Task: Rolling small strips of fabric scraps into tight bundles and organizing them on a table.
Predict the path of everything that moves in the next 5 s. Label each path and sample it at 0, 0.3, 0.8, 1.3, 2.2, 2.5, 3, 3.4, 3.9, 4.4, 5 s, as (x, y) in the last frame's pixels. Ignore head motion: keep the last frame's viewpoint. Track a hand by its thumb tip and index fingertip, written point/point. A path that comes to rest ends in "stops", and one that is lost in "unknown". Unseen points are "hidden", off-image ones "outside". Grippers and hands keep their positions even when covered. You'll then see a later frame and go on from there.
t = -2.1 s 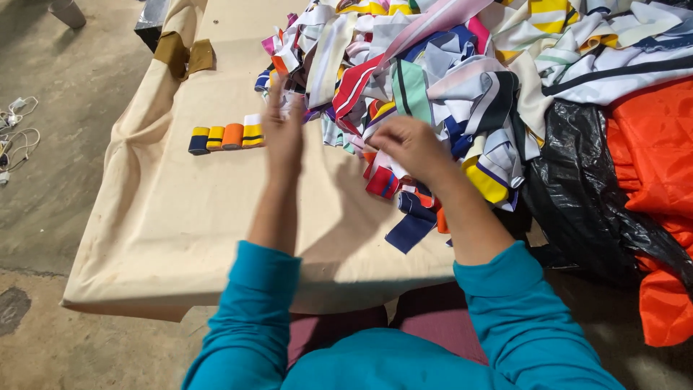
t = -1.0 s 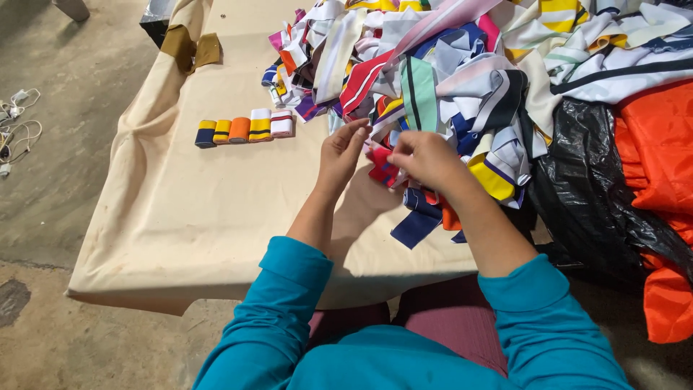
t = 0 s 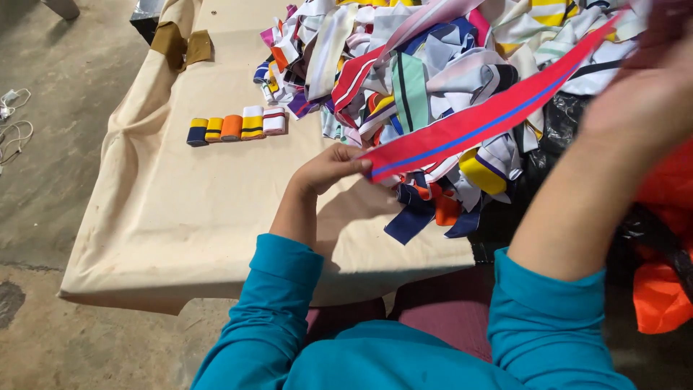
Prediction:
red fabric strip with blue stripe: (493, 117) (385, 133) (366, 159) (368, 143) (368, 144) (377, 140) (376, 144) (377, 145) (373, 145) (375, 144) (371, 132)
left hand: (369, 166)/(374, 168) (361, 135)/(356, 105) (363, 131)/(383, 138) (377, 147)/(378, 152) (377, 143)/(375, 148) (389, 145)/(392, 156) (377, 145)/(379, 158) (376, 150)/(382, 153) (358, 132)/(378, 137) (366, 132)/(378, 145) (373, 131)/(379, 135)

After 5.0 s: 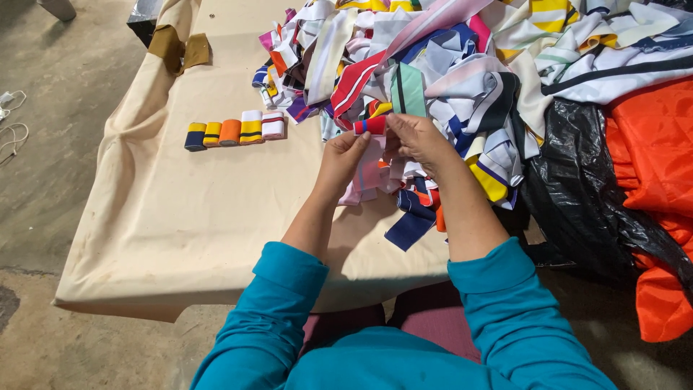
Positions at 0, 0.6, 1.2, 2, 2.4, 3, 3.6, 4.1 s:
left hand: (372, 133)/(379, 137) (372, 136)/(376, 130) (378, 137)/(381, 127) (376, 138)/(382, 132) (373, 136)/(379, 142) (351, 121)/(374, 131) (370, 134)/(378, 126) (369, 133)/(374, 131)
right hand: (386, 116)/(374, 118) (377, 132)/(381, 127) (384, 127)/(388, 129) (379, 130)/(381, 126) (378, 128)/(380, 121) (383, 139)/(370, 128) (384, 130)/(378, 116) (379, 133)/(376, 126)

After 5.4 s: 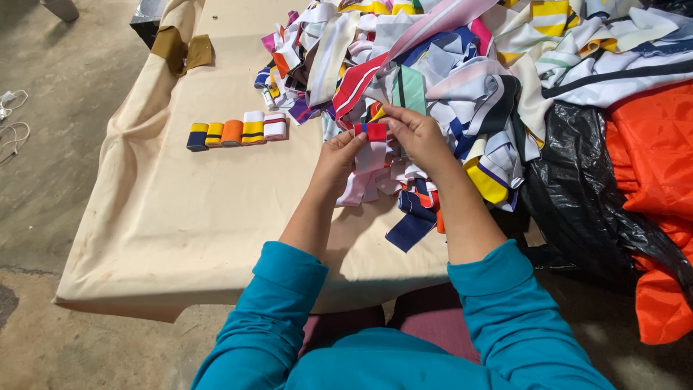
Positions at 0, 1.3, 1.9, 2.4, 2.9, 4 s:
left hand: (368, 134)/(371, 136) (364, 132)/(368, 141) (358, 127)/(367, 135) (364, 131)/(369, 129) (363, 134)/(362, 112) (369, 138)/(372, 149)
right hand: (391, 125)/(380, 109) (380, 137)/(373, 126) (386, 139)/(369, 128) (383, 136)/(369, 127) (386, 125)/(378, 115) (383, 130)/(380, 119)

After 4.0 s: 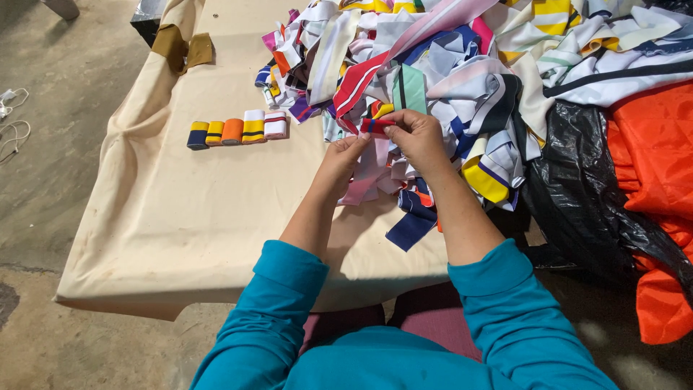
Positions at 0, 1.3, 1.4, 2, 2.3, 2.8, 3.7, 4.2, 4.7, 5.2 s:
left hand: (370, 137)/(373, 147) (373, 137)/(378, 129) (373, 139)/(378, 127) (371, 136)/(378, 140) (375, 138)/(383, 142) (367, 135)/(375, 145) (358, 137)/(361, 143) (368, 133)/(375, 122) (372, 135)/(368, 108) (368, 131)/(374, 134)
right hand: (384, 128)/(381, 118) (386, 126)/(380, 116) (380, 137)/(375, 129) (380, 126)/(380, 120) (381, 125)/(382, 121) (378, 127)/(379, 126) (391, 135)/(371, 122) (377, 129)/(370, 130) (384, 125)/(376, 127) (377, 129)/(372, 119)

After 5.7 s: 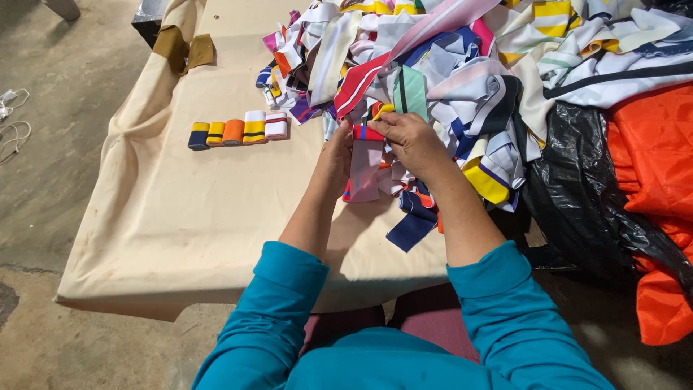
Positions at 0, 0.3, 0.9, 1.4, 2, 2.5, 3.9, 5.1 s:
red fabric strip with blue stripe: (368, 135) (367, 135) (372, 128) (367, 130) (367, 138) (368, 133) (376, 121) (374, 122)
left hand: (351, 119)/(373, 131) (367, 136)/(372, 135) (370, 134)/(375, 122) (367, 130)/(369, 139) (350, 122)/(363, 138) (372, 136)/(363, 105) (377, 131)/(378, 138) (369, 130)/(369, 139)
right hand: (386, 135)/(369, 123) (384, 136)/(367, 124) (377, 132)/(375, 130) (378, 133)/(375, 124) (384, 136)/(371, 123) (387, 126)/(381, 114) (385, 120)/(383, 115) (382, 131)/(380, 120)

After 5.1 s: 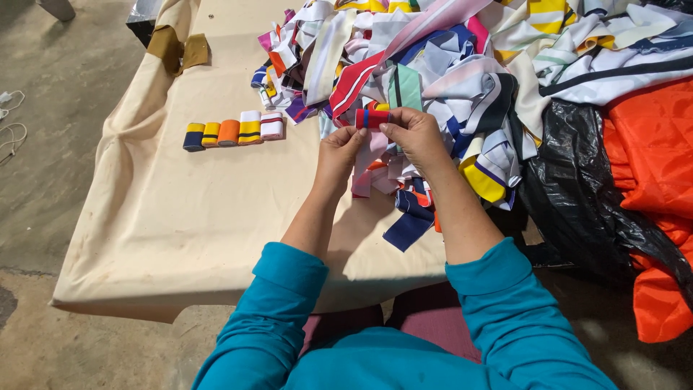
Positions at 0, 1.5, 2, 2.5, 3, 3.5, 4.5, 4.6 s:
left hand: (366, 128)/(367, 137) (369, 131)/(368, 127) (373, 135)/(374, 135) (368, 131)/(373, 135) (351, 118)/(368, 126) (366, 129)/(370, 128) (367, 134)/(374, 135) (368, 135)/(375, 138)
right hand: (379, 129)/(377, 118) (375, 129)/(372, 127) (381, 121)/(379, 118) (378, 125)/(377, 116) (380, 132)/(373, 118) (390, 117)/(381, 101) (376, 118)/(376, 128) (374, 119)/(374, 130)

